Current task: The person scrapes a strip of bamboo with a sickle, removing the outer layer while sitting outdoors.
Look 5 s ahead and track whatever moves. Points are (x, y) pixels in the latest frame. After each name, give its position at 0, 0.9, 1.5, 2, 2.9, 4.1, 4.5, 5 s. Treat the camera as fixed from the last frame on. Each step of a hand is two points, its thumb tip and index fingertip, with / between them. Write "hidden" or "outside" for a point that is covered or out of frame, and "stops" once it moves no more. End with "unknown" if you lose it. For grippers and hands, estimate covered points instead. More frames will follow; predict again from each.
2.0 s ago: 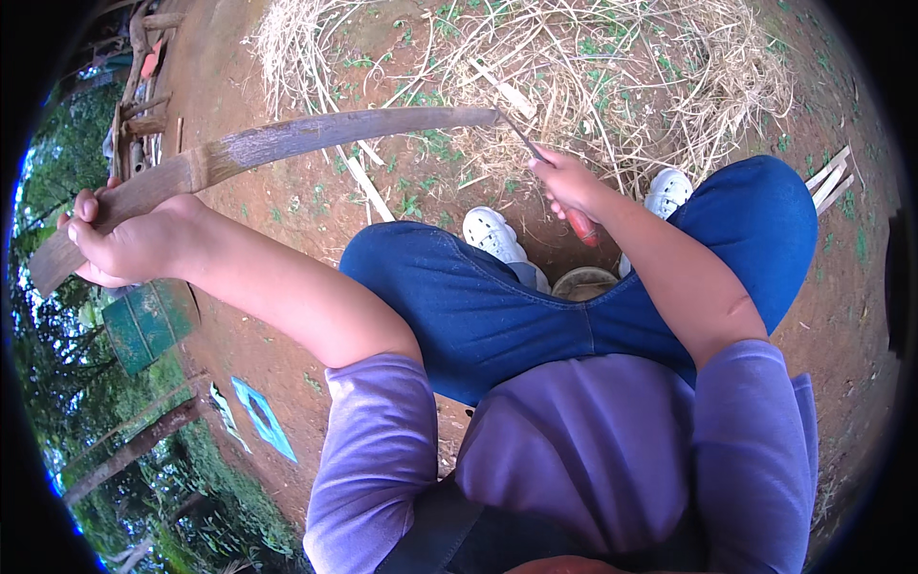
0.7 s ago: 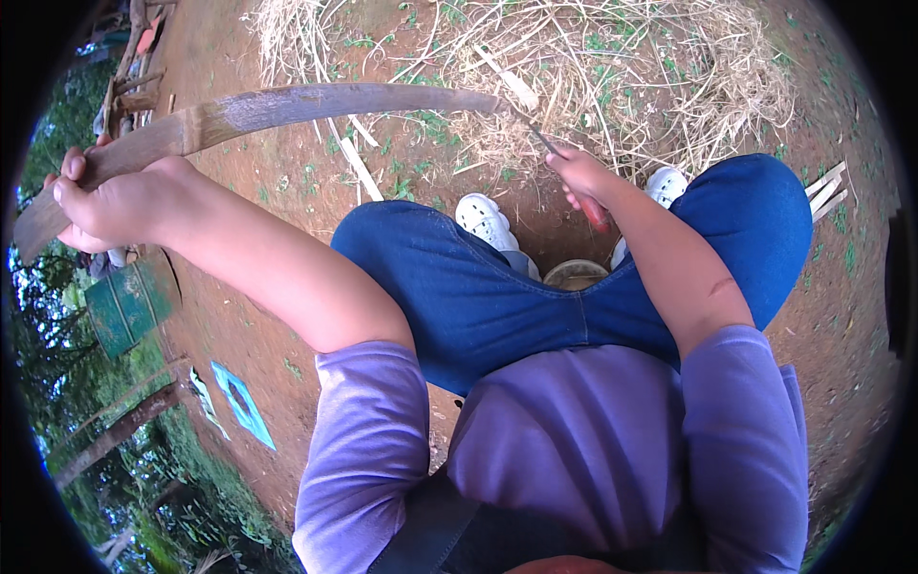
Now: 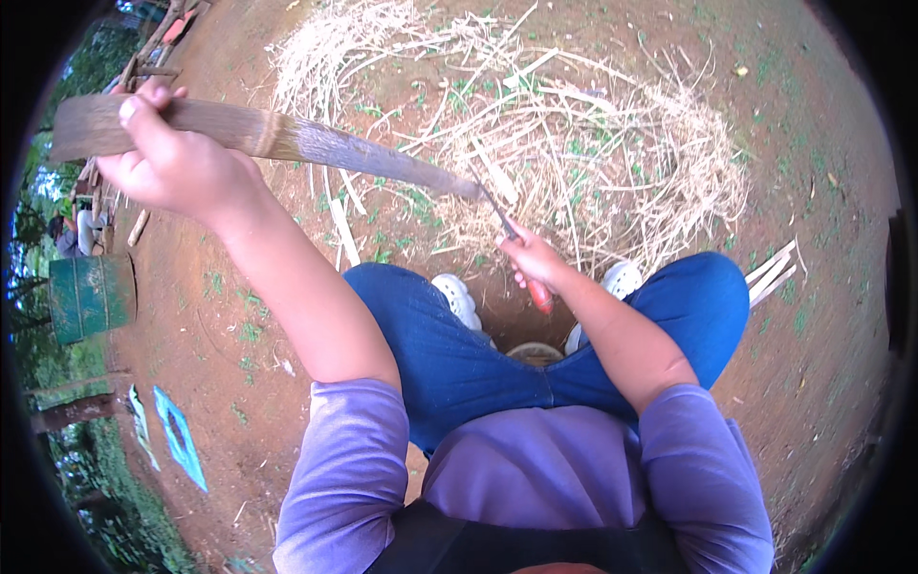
long bamboo strip: (323, 145) (268, 169) (299, 182) (294, 173) (332, 149) (328, 143) (326, 144) (321, 157)
sickle knife with orange handle: (508, 230) (503, 208) (473, 219) (411, 245) (463, 211) (445, 219) (477, 204) (479, 208)
left hand: (130, 103)/(126, 98) (65, 159)/(83, 110) (67, 208)/(106, 132) (63, 251)/(101, 186) (50, 213)/(109, 172) (59, 158)/(105, 162) (55, 174)/(115, 183) (53, 199)/(105, 207)
right hand: (497, 243)/(504, 218) (490, 228)/(489, 218) (477, 282)/(471, 213) (459, 320)/(432, 250) (469, 255)/(461, 210) (473, 267)/(456, 205) (482, 237)/(477, 196) (480, 230)/(474, 202)

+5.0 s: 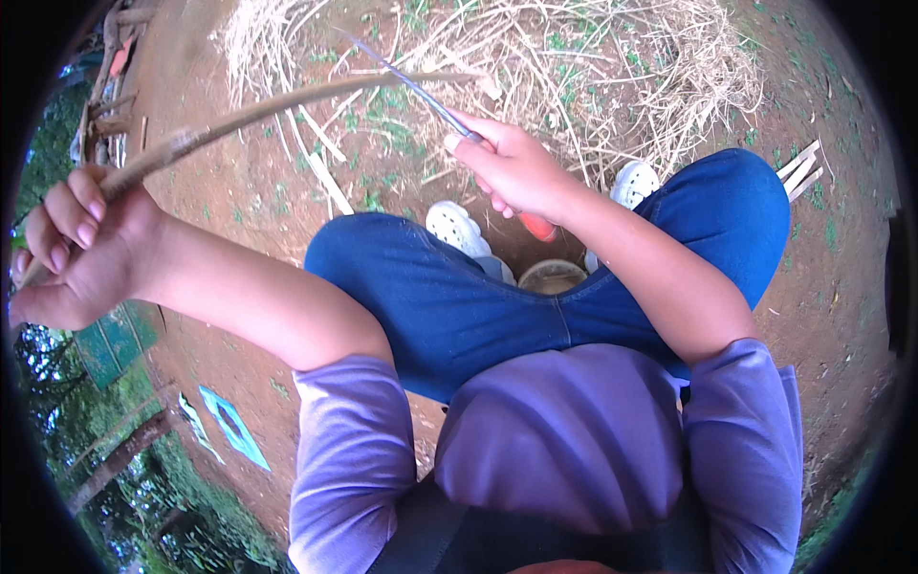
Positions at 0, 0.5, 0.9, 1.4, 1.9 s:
sickle knife with orange handle: (452, 121) (400, 132) (364, 155) (429, 127) (439, 122)
right hand: (454, 146)/(448, 116) (420, 171)/(407, 130) (418, 193)/(396, 137) (457, 162)/(444, 126) (449, 147)/(438, 128)

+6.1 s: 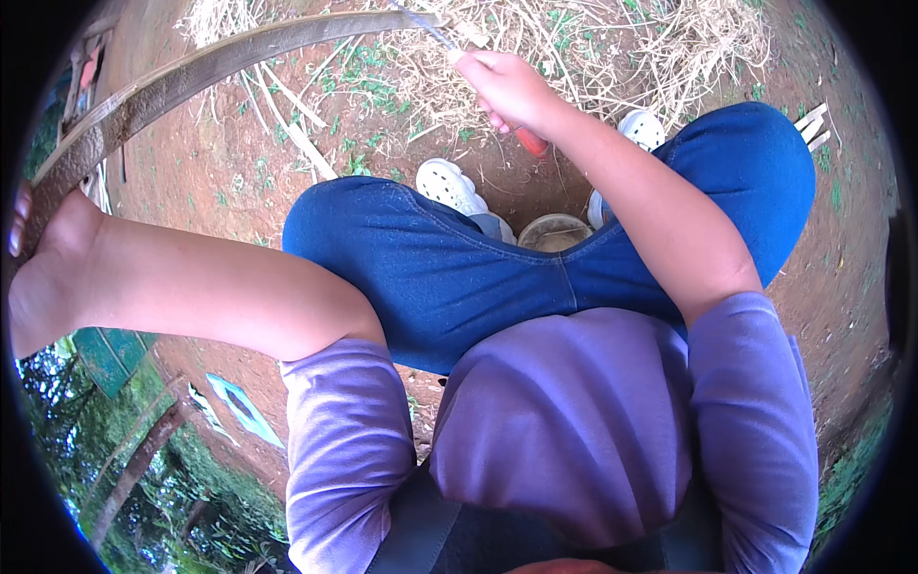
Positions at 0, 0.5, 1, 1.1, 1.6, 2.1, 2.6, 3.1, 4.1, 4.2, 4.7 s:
long bamboo strip: hidden hidden (183, 81) (165, 80) (176, 64) (85, 118) (87, 111) (93, 114) (106, 100) (132, 105) (129, 117)
sickle knife with orange handle: (452, 46) (452, 50) (259, 97) (279, 85) (247, 103) (172, 107) (124, 160) (182, 81) (203, 73) (150, 153) (197, 118)
right hand: (457, 63)/(456, 69) (465, 69)/(467, 84) (305, 129)/(303, 113) (327, 123)/(314, 94) (315, 147)/(310, 118) (290, 201)/(215, 64) (291, 277)/(190, 106) (290, 200)/(229, 70) (308, 175)/(257, 78) (271, 268)/(197, 116) (294, 234)/(253, 117)

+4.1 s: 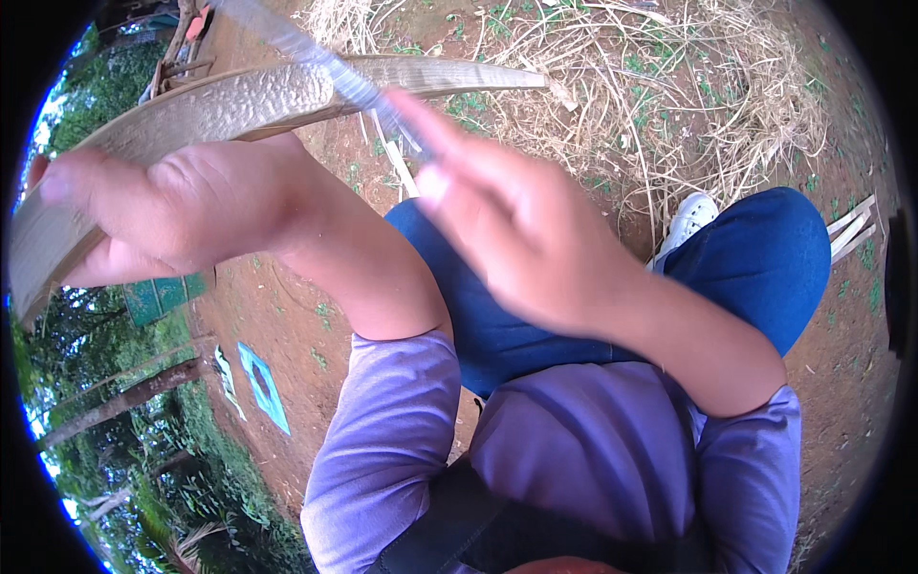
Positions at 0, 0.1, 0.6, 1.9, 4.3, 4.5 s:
long bamboo strip: (308, 90) (324, 103) (314, 108) hidden hidden hidden
sickle knife with orange handle: (373, 100) (346, 144) (369, 131) (470, 112) (477, 116) (521, 112)
right hand: (436, 194)/(405, 116) (414, 238)/(377, 133) (424, 226)/(401, 143) (483, 177)/(458, 111) (505, 150)/(496, 109) (519, 142)/(513, 112)

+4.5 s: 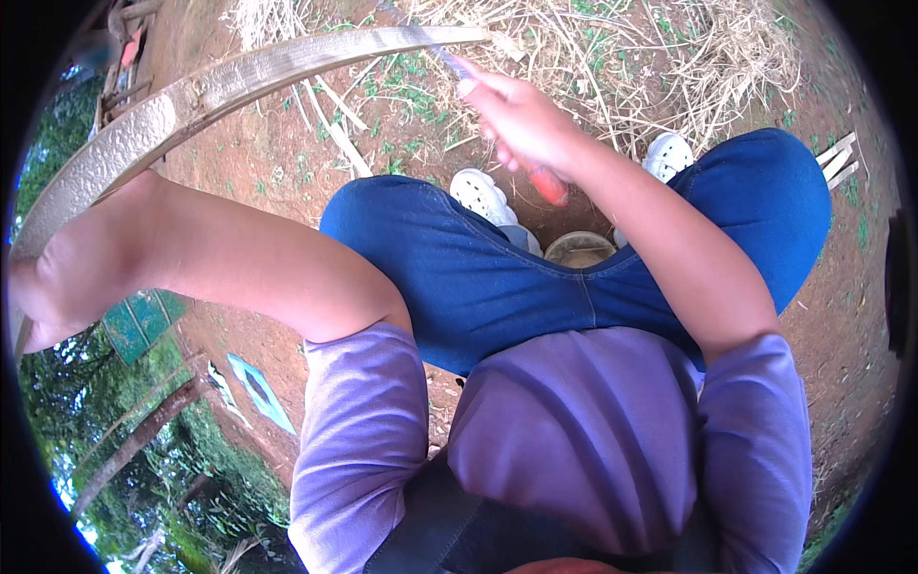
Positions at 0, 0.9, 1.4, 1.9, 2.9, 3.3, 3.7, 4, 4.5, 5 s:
long bamboo strip: hidden hidden (197, 107) (207, 109) (222, 105) (229, 91) (245, 95) (248, 91) (242, 79) (223, 95)
sickle knife with orange handle: (456, 67) (457, 69) (339, 110) (265, 167) (368, 104) (425, 65) (413, 82) (422, 77) (483, 70) (407, 75)
right hand: (457, 101)/(449, 70) (466, 101)/(462, 74) (378, 174)/(358, 108) (366, 212)/(323, 130) (395, 143)/(385, 92) (428, 107)/(422, 77) (436, 108)/(430, 76) (453, 101)/(449, 73) (478, 92)/(482, 70) (413, 120)/(406, 84)

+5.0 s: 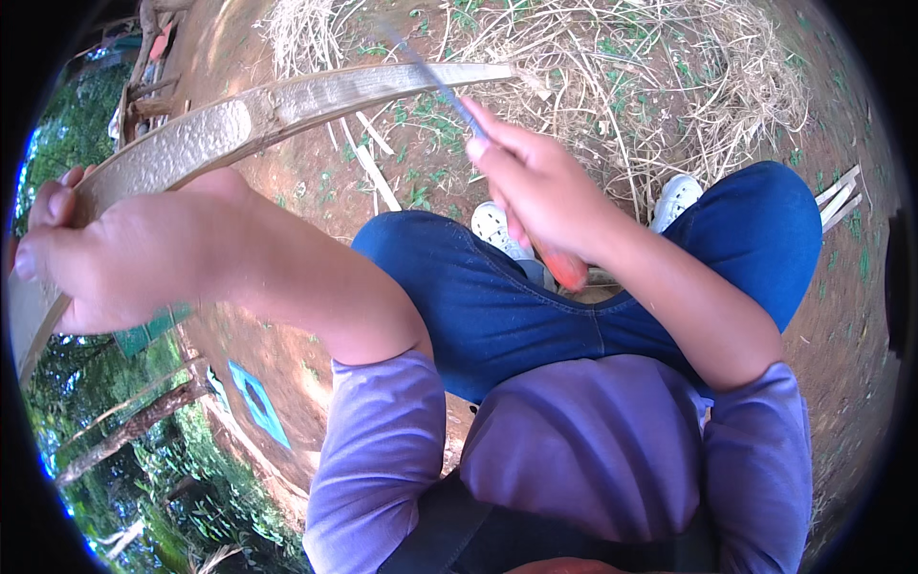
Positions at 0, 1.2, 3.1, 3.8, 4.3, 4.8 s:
long bamboo strip: (294, 102) (316, 82) hidden hidden (275, 111) (285, 122)
sickle knife with orange handle: (462, 110) (437, 119) (515, 98) (501, 107) (441, 110) (376, 161)
right hand: (468, 154)/(457, 118) (479, 170)/(446, 112) (520, 119)/(519, 97) (506, 128)/(507, 104) (451, 139)/(452, 112) (423, 208)/(393, 145)

